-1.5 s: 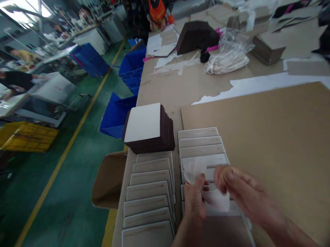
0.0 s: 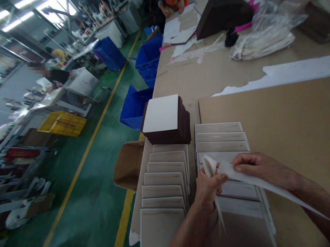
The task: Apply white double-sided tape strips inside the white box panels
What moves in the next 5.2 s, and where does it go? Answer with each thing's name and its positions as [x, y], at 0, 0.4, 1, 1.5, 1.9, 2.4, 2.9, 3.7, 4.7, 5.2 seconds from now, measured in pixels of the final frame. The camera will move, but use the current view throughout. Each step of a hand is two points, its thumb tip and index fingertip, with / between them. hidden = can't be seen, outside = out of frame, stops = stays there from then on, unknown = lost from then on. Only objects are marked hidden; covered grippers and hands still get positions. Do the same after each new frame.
bundle of white tape strips: [210, 170] [208, 168] [211, 164] [211, 160] [211, 160] [211, 159] [209, 159] [209, 158] [216, 165] [217, 164]
white tape strip: [260, 183] [247, 182] [221, 153] [219, 150] [219, 150] [218, 148] [221, 147] stops
left hand: [229, 173]/[220, 169] [221, 166]/[215, 168] [208, 161]/[211, 156] [207, 161]/[210, 157] [208, 163]/[210, 157] [209, 164]/[210, 156] [207, 163]/[209, 156] [206, 162]/[209, 157] [226, 159]/[224, 161] [232, 164]/[225, 160]
right hand: [235, 167]/[237, 171] [227, 169]/[233, 175] [211, 145]/[213, 149] [210, 143]/[212, 147] [210, 143]/[211, 147] [222, 149]/[220, 147] [237, 145]/[241, 144] [238, 147]/[236, 147] [222, 156]/[224, 163] [230, 154]/[229, 159]

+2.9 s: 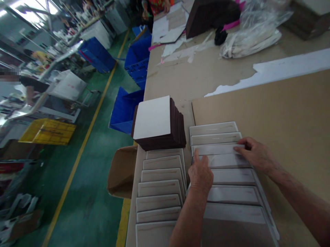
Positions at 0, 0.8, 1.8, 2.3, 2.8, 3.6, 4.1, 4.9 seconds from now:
bundle of white tape strips: [206, 163] [207, 162] [214, 173] [215, 170] [211, 162] [206, 154] stops
white tape strip: hidden hidden hidden [233, 163] [224, 153] [214, 142] stops
left hand: [204, 168]/[206, 160] [204, 167]/[206, 161] [224, 167]/[222, 166] [232, 170]/[223, 165] [211, 164]/[213, 159] [203, 154]/[204, 151] [204, 156]/[204, 151] [204, 156]/[204, 150]
right hand: [234, 147]/[237, 145] [236, 149]/[234, 148] [221, 162]/[223, 169] [228, 159]/[228, 163] unknown

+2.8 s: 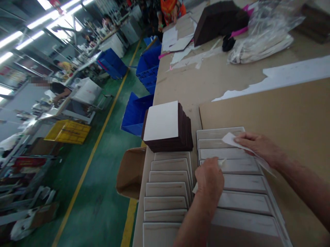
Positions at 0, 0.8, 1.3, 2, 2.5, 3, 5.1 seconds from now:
bundle of white tape strips: [218, 166] [213, 158] [214, 159] [214, 158] [213, 157] [212, 157] [209, 184]
white tape strip: [231, 157] [222, 147] [221, 146] [222, 147] [224, 146] stops
left hand: [218, 168]/[220, 163] [210, 158]/[211, 155] [211, 160]/[211, 155] [212, 160]/[211, 154] [211, 160]/[210, 154] [209, 160]/[210, 155] [202, 191]/[201, 175]

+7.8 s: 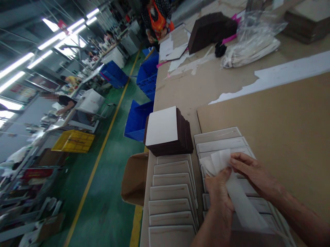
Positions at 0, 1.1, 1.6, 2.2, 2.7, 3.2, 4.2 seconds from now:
bundle of white tape strips: [211, 167] [221, 156] [217, 153] [216, 152] stops
white tape strip: [235, 187] [227, 138] [219, 138] [217, 139] stops
left hand: [234, 168]/[223, 160] [213, 158]/[216, 150] [208, 149]/[208, 147] [209, 150]/[208, 146] stops
right hand: [229, 161]/[229, 162] [216, 132]/[220, 136] [205, 136]/[210, 138] [205, 135]/[208, 138] stops

